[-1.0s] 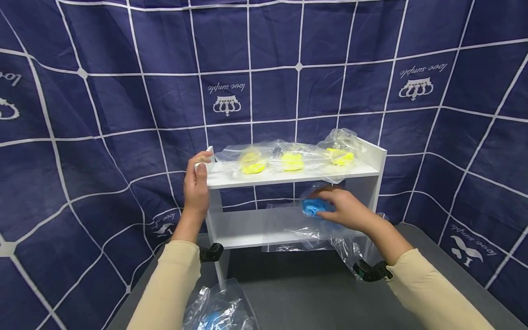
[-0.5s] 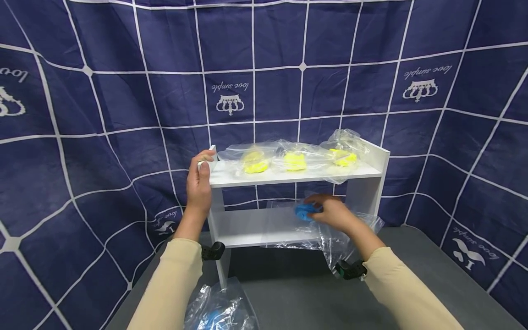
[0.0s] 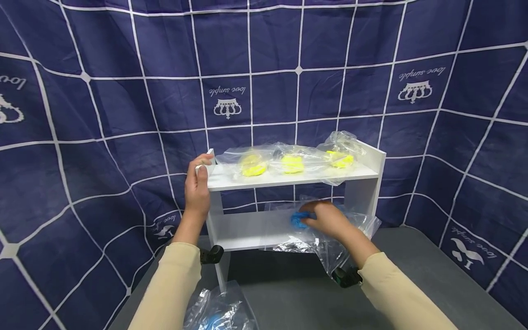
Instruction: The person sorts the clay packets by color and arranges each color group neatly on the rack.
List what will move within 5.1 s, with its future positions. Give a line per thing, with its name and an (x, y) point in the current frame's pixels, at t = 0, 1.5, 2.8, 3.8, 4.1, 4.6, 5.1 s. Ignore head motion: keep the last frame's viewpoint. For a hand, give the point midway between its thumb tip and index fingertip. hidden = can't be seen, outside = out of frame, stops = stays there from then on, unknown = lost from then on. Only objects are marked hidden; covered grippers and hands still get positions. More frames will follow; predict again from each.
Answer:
blue clay packet in clear bag: (215, 322) (215, 322) (216, 329) (210, 326) (209, 323) (215, 297) (240, 252)
left hand: (200, 165) (200, 165) outside outside outside (213, 303) (238, 256)
right hand: (298, 218) (371, 150) stops

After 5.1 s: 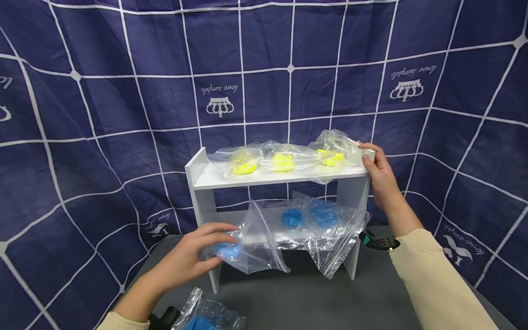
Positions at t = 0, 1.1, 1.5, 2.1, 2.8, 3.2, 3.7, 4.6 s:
blue clay packet in clear bag: (230, 250) (249, 232) (246, 228) (248, 229) (248, 229) (248, 229) (248, 229) hidden
large blue clay packet in clear bag: (201, 324) (201, 324) (201, 324) (201, 324) (201, 324) (215, 322) (223, 322) (250, 243)
left hand: (226, 254) (251, 231) (245, 229) (222, 302) outside outside outside (251, 242)

